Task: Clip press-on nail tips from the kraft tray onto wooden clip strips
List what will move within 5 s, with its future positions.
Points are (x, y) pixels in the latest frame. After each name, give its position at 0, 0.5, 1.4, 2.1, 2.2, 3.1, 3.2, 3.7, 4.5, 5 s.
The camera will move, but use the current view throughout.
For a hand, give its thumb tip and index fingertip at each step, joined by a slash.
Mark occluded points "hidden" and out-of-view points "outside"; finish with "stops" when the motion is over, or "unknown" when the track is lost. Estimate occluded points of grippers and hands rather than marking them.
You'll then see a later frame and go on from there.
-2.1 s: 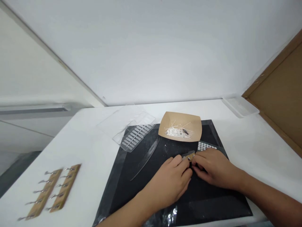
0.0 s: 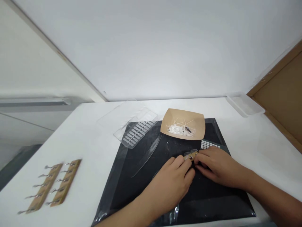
wooden clip strip with metal clips: (191, 156) (189, 157) (190, 155) (190, 155) (190, 155) (185, 154) (185, 148) stops
left hand: (191, 180)/(190, 176) (191, 184)/(191, 177) (191, 177)/(187, 176) (191, 175)/(188, 176) (191, 176)/(188, 176) (190, 177)/(186, 174) (189, 172)/(186, 172) (185, 165)/(184, 166) (183, 162)/(185, 163) (185, 164)/(187, 164)
right hand: (198, 166)/(196, 167) (198, 166)/(197, 166) (198, 166)/(197, 167) (198, 166)/(196, 166) (198, 166)/(196, 166) (202, 168)/(200, 165) (200, 166)/(199, 164) (199, 165)/(199, 165) (199, 165)/(200, 165) (198, 161)/(198, 161)

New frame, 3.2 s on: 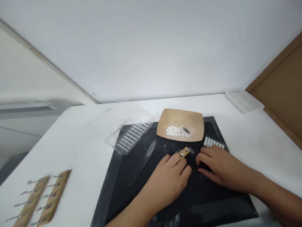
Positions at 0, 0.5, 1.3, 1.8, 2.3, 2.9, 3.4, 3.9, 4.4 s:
left hand: (189, 178)/(186, 179) (184, 171)/(184, 172) (183, 169)/(184, 169) (185, 171)/(186, 170) (187, 174)/(185, 173) (187, 181)/(184, 179) (186, 177)/(186, 176) (187, 177)/(186, 176) (187, 182)/(186, 177)
right hand: (200, 171)/(199, 169) (200, 170)/(199, 170) (200, 170)/(200, 169) (198, 166)/(198, 165) stops

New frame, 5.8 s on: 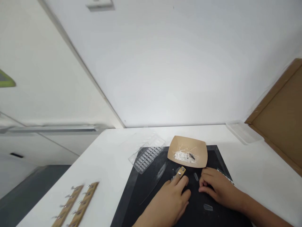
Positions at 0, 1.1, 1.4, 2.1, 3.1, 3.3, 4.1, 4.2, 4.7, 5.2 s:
wooden clip strip with metal clips: (180, 173) (182, 179) (181, 178) (190, 184) (190, 186) (188, 186) (187, 187) (187, 188) (188, 188) (189, 189)
left hand: (188, 203)/(187, 198) (181, 182)/(182, 179) (182, 185)/(181, 178) (188, 184)/(188, 185) (192, 185)/(194, 185) (192, 185)/(194, 184) (191, 185)/(192, 187) (191, 186)/(192, 188) (193, 186)/(195, 188) (193, 187)/(195, 188)
right hand: (199, 189)/(203, 189) (198, 189)/(201, 191) (199, 181)/(202, 185) (202, 178)/(203, 181) (198, 185)/(199, 189) (196, 187)/(197, 193) (194, 187)/(195, 191) (194, 187)/(195, 190) (195, 187)/(198, 191) (195, 188)/(198, 192)

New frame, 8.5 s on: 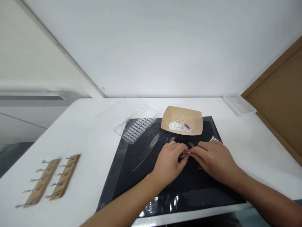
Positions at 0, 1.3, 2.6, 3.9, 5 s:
left hand: (186, 154)/(187, 155) (186, 154)/(187, 155) (188, 155)/(189, 154) (171, 142)/(178, 140) (144, 128)/(146, 128)
right hand: (194, 152)/(193, 155) (194, 152)/(197, 153) (192, 153)/(192, 153) (193, 155)/(192, 153) (199, 154)/(197, 145)

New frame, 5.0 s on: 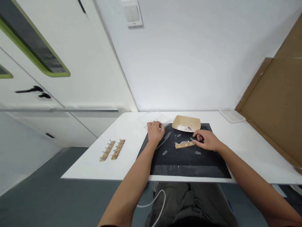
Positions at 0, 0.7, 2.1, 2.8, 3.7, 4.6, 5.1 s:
left hand: (161, 126)/(162, 126) (159, 125)/(156, 121) (161, 127)/(157, 121) (158, 127)/(155, 121) (157, 127)/(153, 122) (159, 128)/(157, 123) (159, 128)/(157, 123)
right hand: (195, 142)/(194, 137) (229, 124)/(232, 120) (212, 137)/(213, 134) (208, 144)/(213, 133) (210, 143)/(213, 135) (212, 141)/(211, 136) (212, 141)/(211, 139)

